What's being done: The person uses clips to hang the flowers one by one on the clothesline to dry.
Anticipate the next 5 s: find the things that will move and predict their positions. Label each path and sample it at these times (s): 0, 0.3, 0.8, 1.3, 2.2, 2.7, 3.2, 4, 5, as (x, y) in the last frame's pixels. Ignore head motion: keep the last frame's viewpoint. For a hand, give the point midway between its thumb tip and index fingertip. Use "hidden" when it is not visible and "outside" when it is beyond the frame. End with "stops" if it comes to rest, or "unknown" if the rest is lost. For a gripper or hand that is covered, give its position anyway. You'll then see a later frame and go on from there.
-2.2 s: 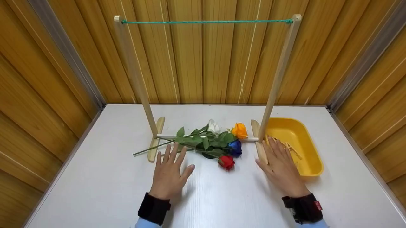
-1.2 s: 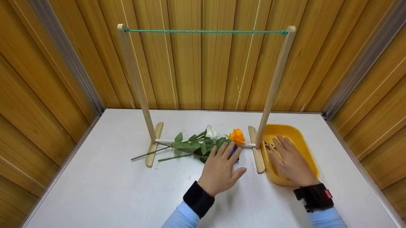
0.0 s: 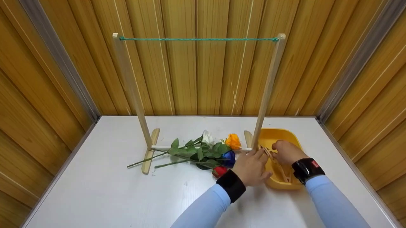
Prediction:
beige clothes clip: (268, 152) (268, 152) (268, 152) (275, 151) (247, 151) (242, 160) (236, 163) (241, 159) (237, 159)
left hand: (274, 165) (277, 169) (277, 169) (269, 164) (247, 155) (241, 163) (237, 169) (237, 168) (224, 164)
right hand: (276, 155) (276, 159) (277, 157) (288, 154) (260, 153) (251, 155) (245, 156) (239, 162) (238, 160)

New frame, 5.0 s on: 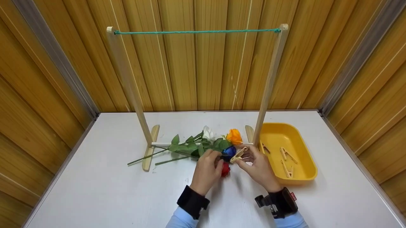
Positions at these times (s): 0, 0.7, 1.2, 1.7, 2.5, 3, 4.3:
red rose with green stem: (219, 167) (219, 167) (203, 159) (204, 160) (208, 150) (210, 153) (218, 156)
beige clothes clip: (239, 155) (239, 155) (239, 154) (240, 155) (239, 155) (239, 155) (248, 151)
left hand: (226, 160) (197, 152) (191, 159) (190, 158) (195, 148) (204, 140) (221, 137)
right hand: (240, 156) (240, 156) (241, 156) (241, 156) (241, 156) (242, 156) (250, 151)

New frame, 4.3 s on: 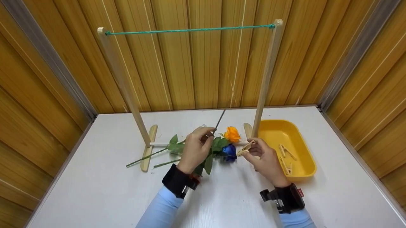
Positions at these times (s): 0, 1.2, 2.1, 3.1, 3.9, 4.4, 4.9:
red rose with green stem: (207, 158) (219, 161) (217, 175) (221, 175) (221, 175) (219, 176) (217, 174)
left hand: (218, 135) (208, 152) (201, 173) (203, 176) (207, 179) (204, 179) (204, 172)

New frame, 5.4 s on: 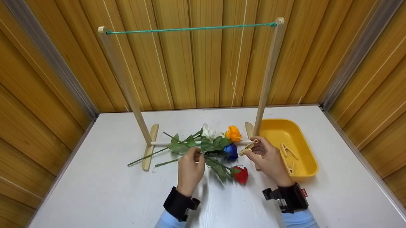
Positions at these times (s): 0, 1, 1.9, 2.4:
red rose with green stem: (214, 163) (218, 153) (231, 121) (239, 106)
beige clothes clip: (248, 148) (248, 148) (262, 110) (276, 66)
left hand: (205, 155) (214, 140) (239, 103) (247, 91)
right hand: (251, 148) (250, 149) (265, 110) (280, 66)

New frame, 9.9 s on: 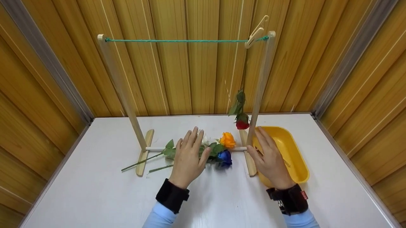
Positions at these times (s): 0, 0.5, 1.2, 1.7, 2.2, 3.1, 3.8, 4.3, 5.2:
beige clothes clip: hidden hidden (281, 175) (281, 175) (281, 175) (276, 173) (272, 158) (253, 153) (241, 154)
left hand: (210, 141) (214, 151) (228, 158) (242, 162) (251, 167) (249, 170) (248, 167) (250, 163) (244, 162)
right hand: (255, 140) (266, 144) (278, 149) (281, 159) (279, 166) (276, 173) (275, 157) (258, 154) (247, 158)

